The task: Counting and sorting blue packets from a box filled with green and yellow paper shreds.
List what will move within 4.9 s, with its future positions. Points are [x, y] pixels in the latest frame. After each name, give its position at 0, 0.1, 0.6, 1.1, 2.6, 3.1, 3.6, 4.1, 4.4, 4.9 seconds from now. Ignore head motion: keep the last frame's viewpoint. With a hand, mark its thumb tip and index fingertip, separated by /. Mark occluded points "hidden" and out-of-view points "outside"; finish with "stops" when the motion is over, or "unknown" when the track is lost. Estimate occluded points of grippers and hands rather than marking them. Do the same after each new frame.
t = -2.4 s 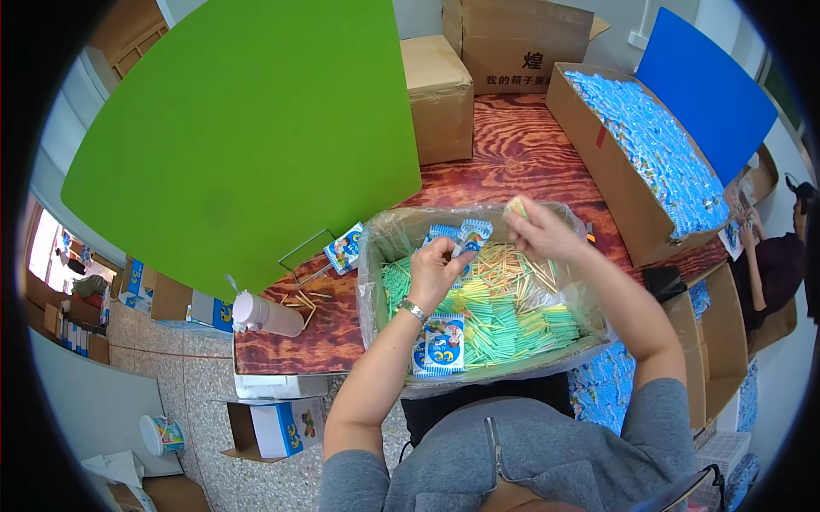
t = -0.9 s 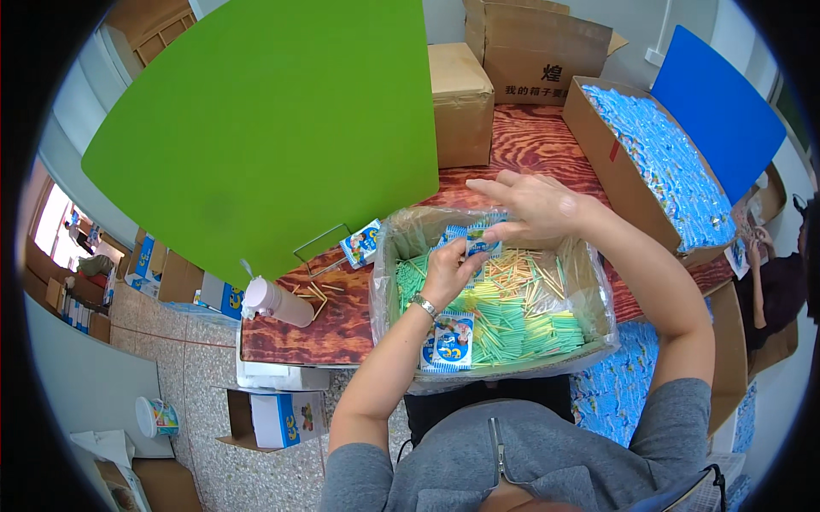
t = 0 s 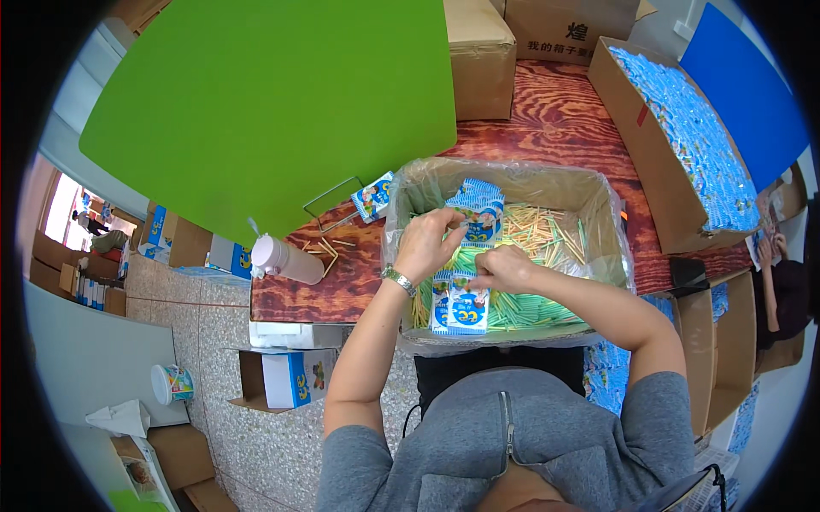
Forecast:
blue candy packet: [469, 305] [475, 301] [485, 303] [489, 297] [508, 225] [524, 200] [513, 202] [512, 202] [507, 197] [500, 196]
left hand: [462, 229]/[458, 220] [464, 232]/[458, 223] [475, 236]/[466, 241] [482, 254]/[469, 259] [498, 227]/[490, 228] [520, 217]/[504, 223] [511, 217]/[495, 224] [510, 219]/[495, 225] [506, 214]/[492, 221] [503, 211]/[485, 221]
right hand: [477, 284]/[488, 273] [478, 283]/[487, 275] [491, 266]/[490, 251] [502, 277]/[495, 260] [526, 208]/[527, 200] [536, 196]/[535, 188] [538, 230]/[538, 225] [553, 225]/[554, 221] [547, 214]/[544, 226] [537, 202]/[532, 209]

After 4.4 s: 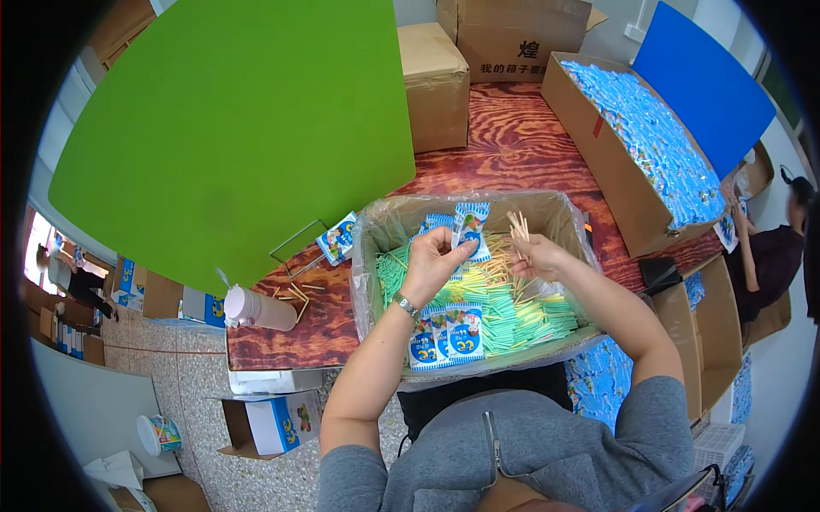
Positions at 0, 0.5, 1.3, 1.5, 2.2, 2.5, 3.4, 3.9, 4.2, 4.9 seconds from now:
blue candy packet: [471, 230] [464, 230] [466, 230] [472, 230] [475, 239] [473, 237] [441, 270] [450, 273] [453, 263] [448, 258]
bunch of yellow candy straws: [520, 236] [509, 236] [515, 234] [510, 206] [493, 226] hidden hidden hidden hidden hidden
left hand: [472, 245]/[459, 254] [468, 242]/[452, 255] [468, 244]/[456, 252] [469, 245]/[456, 251] [476, 250]/[460, 248] [474, 251]/[461, 247] [413, 224]/[417, 210] [427, 246]/[433, 239] [452, 259]/[443, 250] [455, 257]/[443, 251]
right hand: [513, 238]/[510, 250] [501, 227]/[497, 235] [505, 220]/[507, 228] [506, 213]/[505, 215] [505, 242]/[499, 217] [496, 247]/[479, 195] [452, 259]/[446, 243] [465, 277]/[481, 268] [467, 261]/[474, 252] [466, 276]/[473, 258]

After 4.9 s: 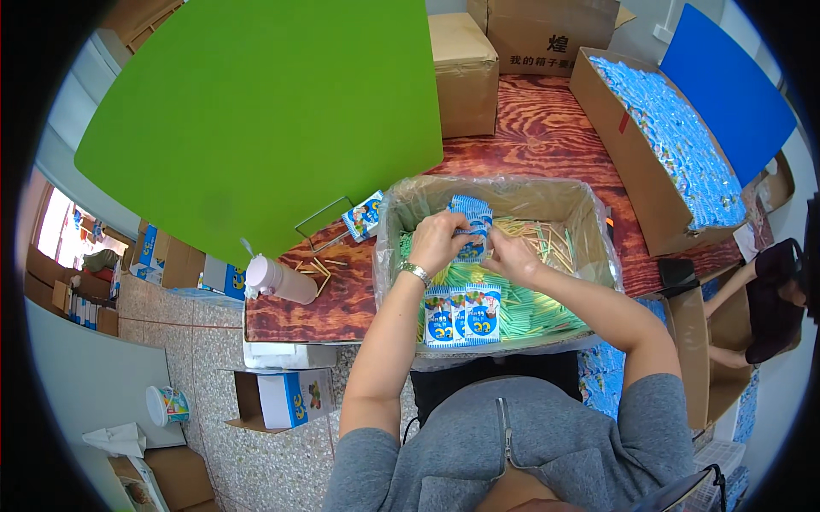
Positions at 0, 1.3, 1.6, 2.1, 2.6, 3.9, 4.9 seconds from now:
blue candy packet: [482, 314] [489, 221] [479, 214] stops
bunch of yellow candy straws: hidden hidden hidden hidden hidden [533, 222] [538, 202]
right hand: [487, 258]/[494, 241] [500, 217]/[503, 212] [519, 234]/[516, 220] [509, 229]/[506, 222] [509, 230]/[509, 226] [529, 209]/[526, 221] [524, 200]/[528, 210]

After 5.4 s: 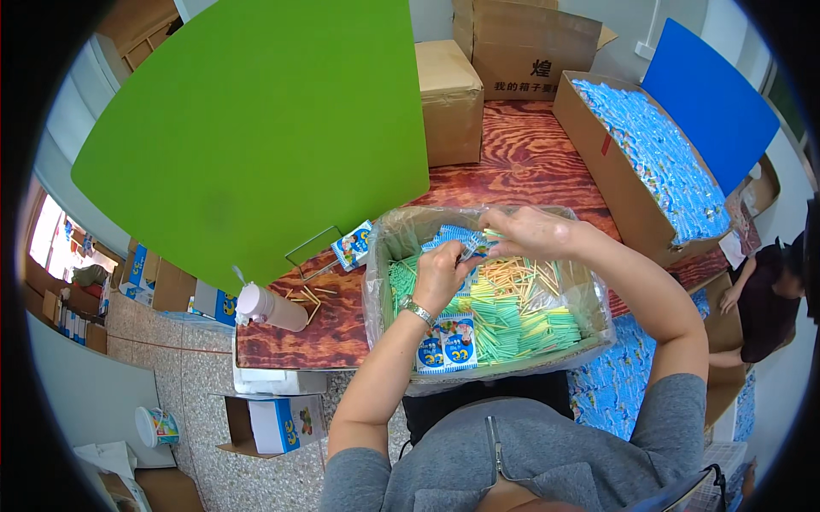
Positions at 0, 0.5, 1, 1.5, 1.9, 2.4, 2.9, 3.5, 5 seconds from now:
blue candy packet: [470, 246] [470, 255] [456, 255] [450, 273] [462, 275] stops
blue candy packet: [459, 342] [459, 342] [459, 342] [459, 342] [459, 343] [458, 336] [474, 321] [501, 280] [490, 241]
blue candy packet: [430, 348] [430, 348] [430, 348] [430, 348] [430, 348] [430, 348] [430, 348] [460, 343] [466, 334]
left hand: [479, 260]/[459, 260] [480, 264]/[465, 262] [479, 260]/[468, 253] [424, 244]/[430, 228] [426, 246]/[436, 232] [439, 245]/[447, 234] [485, 284]/[476, 289] [464, 336]/[441, 322] [489, 257]/[475, 264]
right hand: [491, 255]/[492, 225] [488, 270]/[484, 225] [474, 255]/[464, 211] [459, 269]/[459, 258] [463, 330]/[468, 307] [478, 311]/[476, 306] [487, 290]/[486, 290] [519, 257]/[518, 254] [508, 272]/[508, 267]

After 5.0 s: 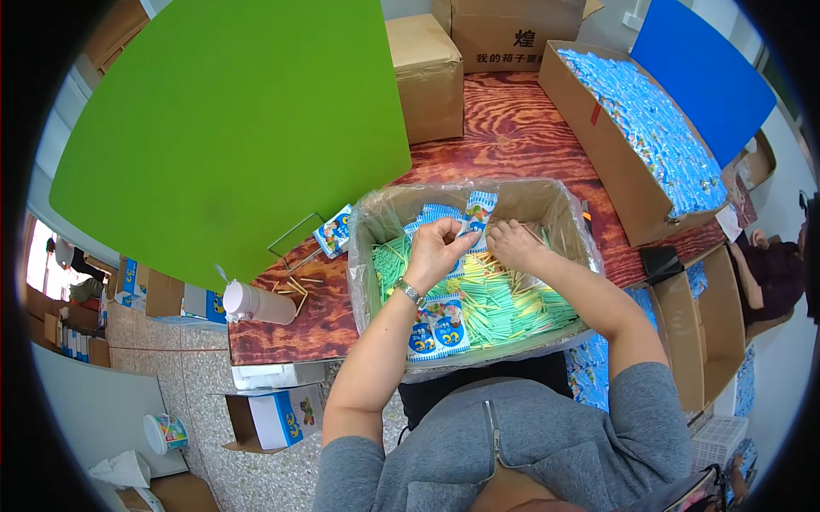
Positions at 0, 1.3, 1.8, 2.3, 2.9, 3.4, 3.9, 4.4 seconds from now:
bunch of yellow candy straws: hidden [503, 227] [528, 223] [532, 247] [522, 238] [517, 230] [513, 200] [499, 204]
right hand: [500, 249]/[499, 244] [494, 212]/[491, 221] [531, 229]/[534, 226] [535, 252]/[538, 246] [534, 246]/[537, 240] [508, 229]/[501, 236] [508, 207]/[505, 215] [508, 216]/[515, 206]

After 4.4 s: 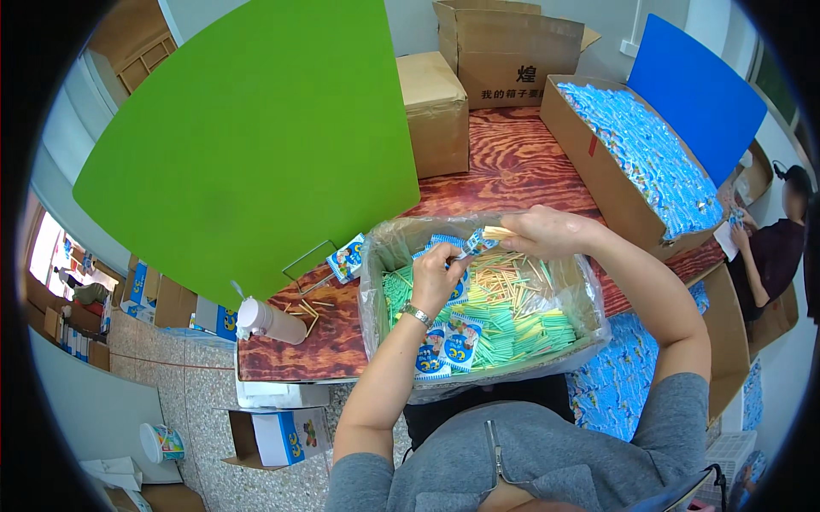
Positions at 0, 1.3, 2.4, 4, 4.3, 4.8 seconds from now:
blue candy packet: [475, 246] [448, 288] stops
blue candy packet: [459, 344] [459, 344] [474, 264] [474, 252] stops
left hand: [470, 258]/[458, 258] [431, 238]/[431, 233] [477, 267]/[470, 273] [474, 268]/[457, 274] stops
right hand: [506, 244]/[513, 235] [471, 312]/[472, 291] [481, 254]/[488, 248] [519, 290]/[514, 268] [516, 287]/[512, 272] [516, 275]/[516, 270]

